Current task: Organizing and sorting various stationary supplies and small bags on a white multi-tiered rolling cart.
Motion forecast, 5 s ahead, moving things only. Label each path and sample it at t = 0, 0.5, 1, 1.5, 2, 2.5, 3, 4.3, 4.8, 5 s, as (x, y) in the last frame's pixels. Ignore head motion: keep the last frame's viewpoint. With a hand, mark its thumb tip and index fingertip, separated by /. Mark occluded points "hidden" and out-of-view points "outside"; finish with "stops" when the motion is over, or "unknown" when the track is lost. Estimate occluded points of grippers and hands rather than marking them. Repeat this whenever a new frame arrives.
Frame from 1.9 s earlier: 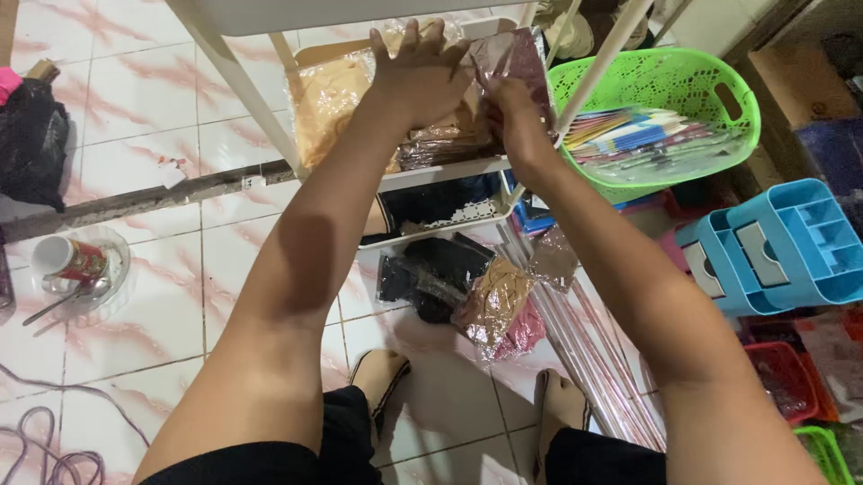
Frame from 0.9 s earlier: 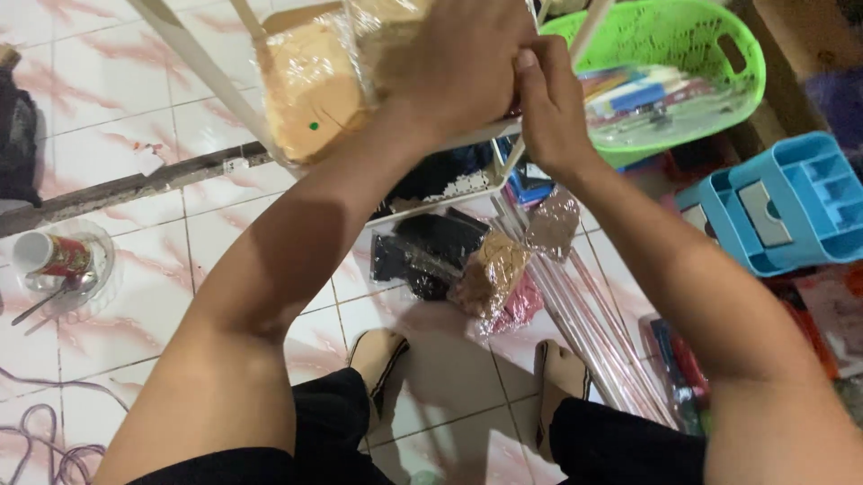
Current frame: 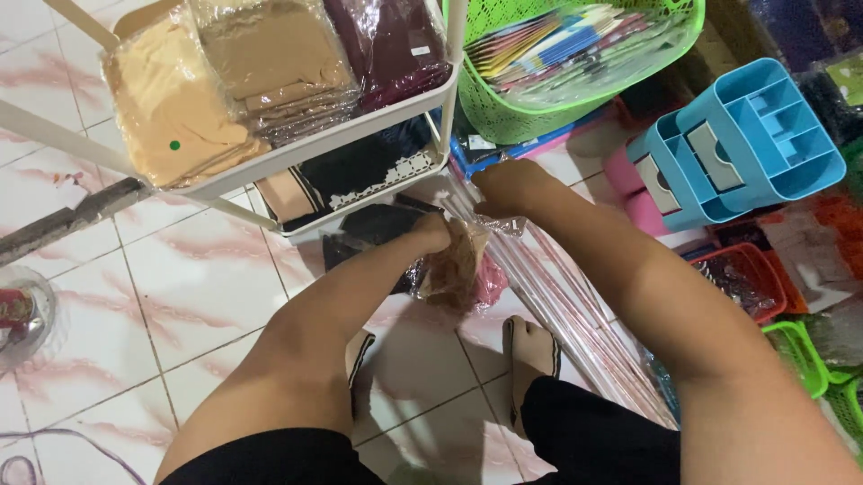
tan fabric in clear packet: (453, 267) (482, 146) (519, 161) (503, 140) (505, 124) (487, 158) (478, 174) (469, 178) stops
left hand: (462, 233)/(463, 225) (497, 141)/(493, 158) (513, 111)/(512, 75) (489, 109)/(486, 88) (498, 51)/(494, 51) (491, 120)/(481, 102) (503, 149)/(495, 115) (479, 110)/(484, 93) (486, 113)/(492, 97) (483, 118)/(488, 108)
right hand: (480, 214)/(486, 191) (492, 184)/(497, 158) (544, 136)/(542, 138) (565, 63)/(564, 69) (561, 80)/(562, 62) (520, 161)/(523, 143) (506, 136)/(511, 126) (507, 122)/(507, 122) (507, 128)/(507, 129) (508, 132)/(508, 132)

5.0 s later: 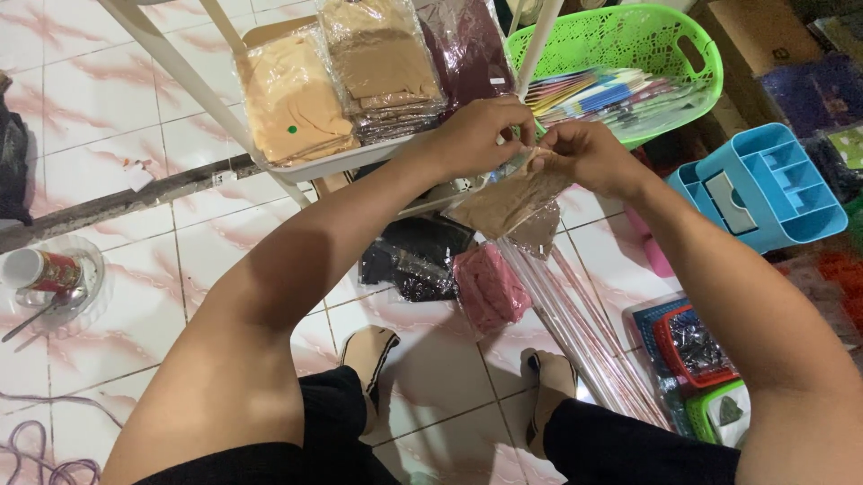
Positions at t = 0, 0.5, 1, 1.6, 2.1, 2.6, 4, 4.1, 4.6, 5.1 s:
tan fabric in clear packet: (510, 197) (517, 194) (511, 187) (508, 177) (491, 177) (524, 166) (519, 148) (504, 146) (465, 108) (413, 78)
left hand: (521, 146)/(526, 138) (520, 137)/(512, 128) (527, 146)/(520, 144) (529, 129)/(521, 125) (506, 103)/(497, 100) (522, 156)/(509, 146) (503, 103)/(495, 107) (504, 90)/(496, 95) (452, 44)/(441, 41) (365, 24)/(369, 14)
right hand: (538, 162)/(538, 162) (538, 163)/(539, 163) (539, 159)/(539, 157) (533, 149)/(534, 151) (547, 146)/(547, 146) (553, 143)/(554, 139) (581, 100)/(578, 92) (565, 118)/(552, 87) (492, 156)/(493, 120) (438, 96)/(451, 82)

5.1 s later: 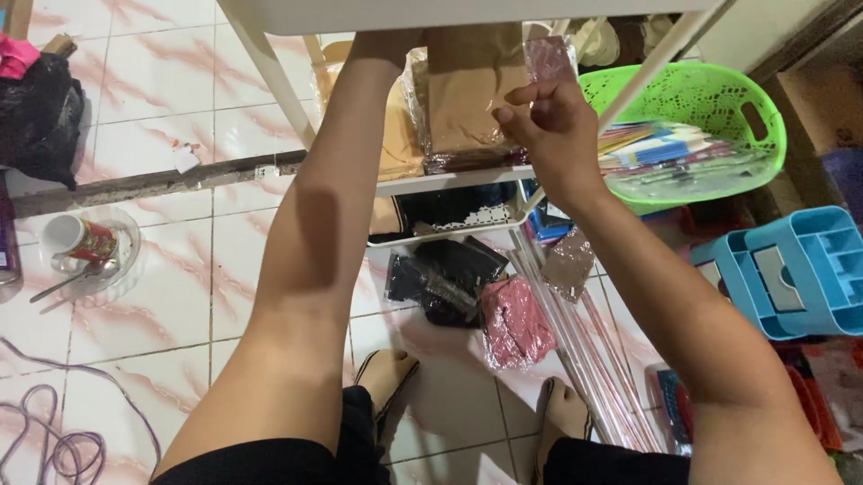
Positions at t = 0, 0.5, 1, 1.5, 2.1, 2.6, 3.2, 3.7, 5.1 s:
tan fabric in clear packet: (475, 89) (465, 99) (468, 99) (464, 113) (461, 102) (477, 87) stops
taupe fabric in clear packet: (568, 263) (568, 263) (568, 263) (568, 263) (568, 263) (568, 263) (568, 263) (593, 249) (606, 261)
left hand: (431, 27)/(437, 17) (434, 2)/outside (512, 64)/(494, 36) (507, 67)/(492, 42) (505, 75)/(490, 39) (534, 56)/(528, 16) (561, 272)/(551, 261) (547, 284)/(539, 277) (581, 214)/(571, 207)
right hand: (504, 113)/(519, 100) (488, 126)/(501, 109) (437, 184)/(446, 113) (435, 196)/(441, 126) (436, 201)/(441, 134) (495, 189)/(521, 115) (598, 266)/(592, 260) (584, 303)/(580, 287) (606, 230)/(634, 192)

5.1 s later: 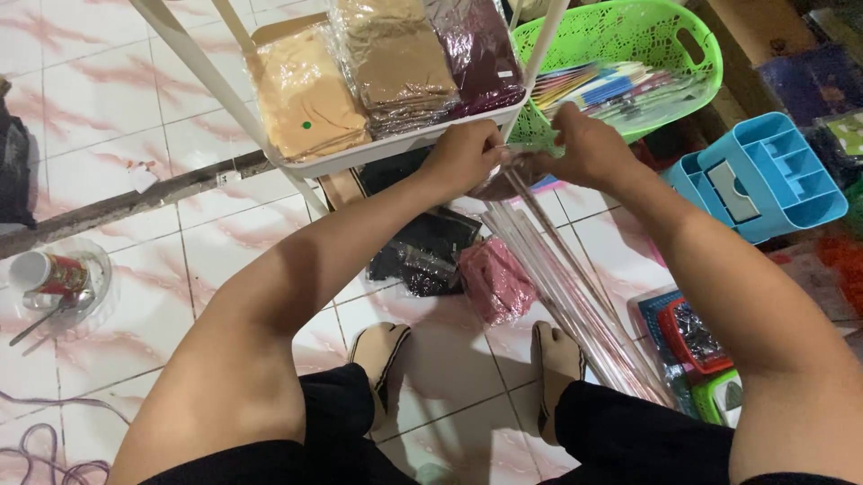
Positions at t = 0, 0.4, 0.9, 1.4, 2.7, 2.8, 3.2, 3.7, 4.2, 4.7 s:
taupe fabric in clear packet: (507, 175) (522, 166) (550, 143) (506, 154) (468, 156) (466, 155) (469, 156) (466, 153) (457, 163) (453, 161)
long plastic-wrapped rod: (577, 269) (582, 285) (595, 289) hidden hidden hidden hidden hidden hidden hidden
left hand: (507, 154)/(498, 148) (516, 143)/(506, 141) (525, 137)/(517, 130) (491, 103)/(481, 100) (483, 120)/(475, 119) stops
right hand: (538, 167)/(558, 129) (544, 229)/(544, 220) (562, 238)/(564, 234) (539, 163)/(536, 149) (501, 124)/(500, 116) (499, 124)/(499, 118) (500, 127)/(501, 127) (505, 131)/(512, 123) (496, 129)/(498, 122) (492, 130)/(493, 123)

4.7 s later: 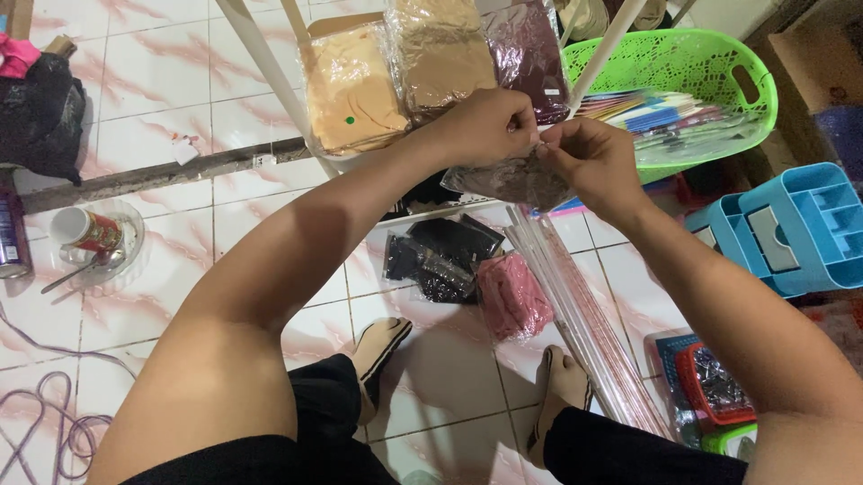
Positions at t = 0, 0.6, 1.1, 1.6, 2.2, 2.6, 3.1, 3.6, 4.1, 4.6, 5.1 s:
taupe fabric in clear packet: (512, 181) (525, 135) (488, 83) (458, 67) (451, 83) (449, 79) (447, 84) (453, 84) stops
left hand: (532, 139)/(526, 133) (484, 126)/(477, 104) outside outside (493, 33)/outside (484, 52)/(471, 11) (477, 34)/(475, 14) (483, 18)/(481, 5) (493, 69)/(496, 31) (499, 46)/(490, 61) (518, 134)/(518, 98)
right hand: (544, 148)/(546, 141) (570, 116)/(570, 118) (514, 109)/(529, 84) (495, 78)/(518, 66) (491, 74)/(503, 68) (486, 77)/(501, 61) (454, 116)/(471, 66) (426, 158)/(432, 91) (415, 182)/(417, 115) (416, 185)/(420, 120) (471, 194)/(468, 148)

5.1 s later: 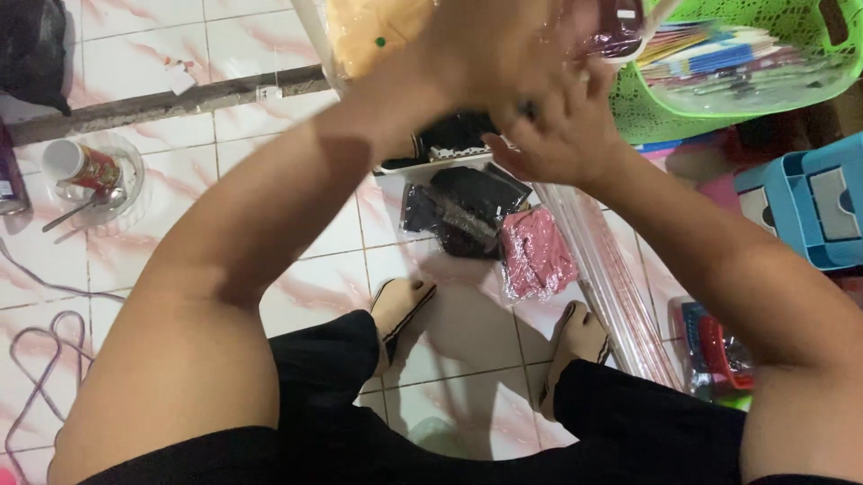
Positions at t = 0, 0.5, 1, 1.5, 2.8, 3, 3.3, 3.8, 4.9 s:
pink fabric in clear packet: (537, 252) (537, 252) (534, 248) (526, 228) (784, 70) (743, 111) (794, 150) outside outside
pink fabric in clear packet: hidden hidden hidden hidden (644, 80) (612, 109) (633, 143) (557, 291) (557, 291)
left hand: (573, 59)/(580, 8) (471, 216)/(471, 209) (481, 231)/(485, 210) (478, 214)/(486, 203) (685, 16)/outside (669, 52)/(644, 6) (693, 90)/(678, 18) (709, 61)/(698, 48) (758, 22)/(732, 31)
right hand: (502, 136)/(504, 78) (557, 209)/(561, 204) (511, 246)/(495, 236) (553, 249)/(547, 239) (720, 58)/(737, 15) (751, 19)/(744, 8) (799, 19)/(769, 63) (803, 177)/(802, 171) (794, 96)/(819, 66)

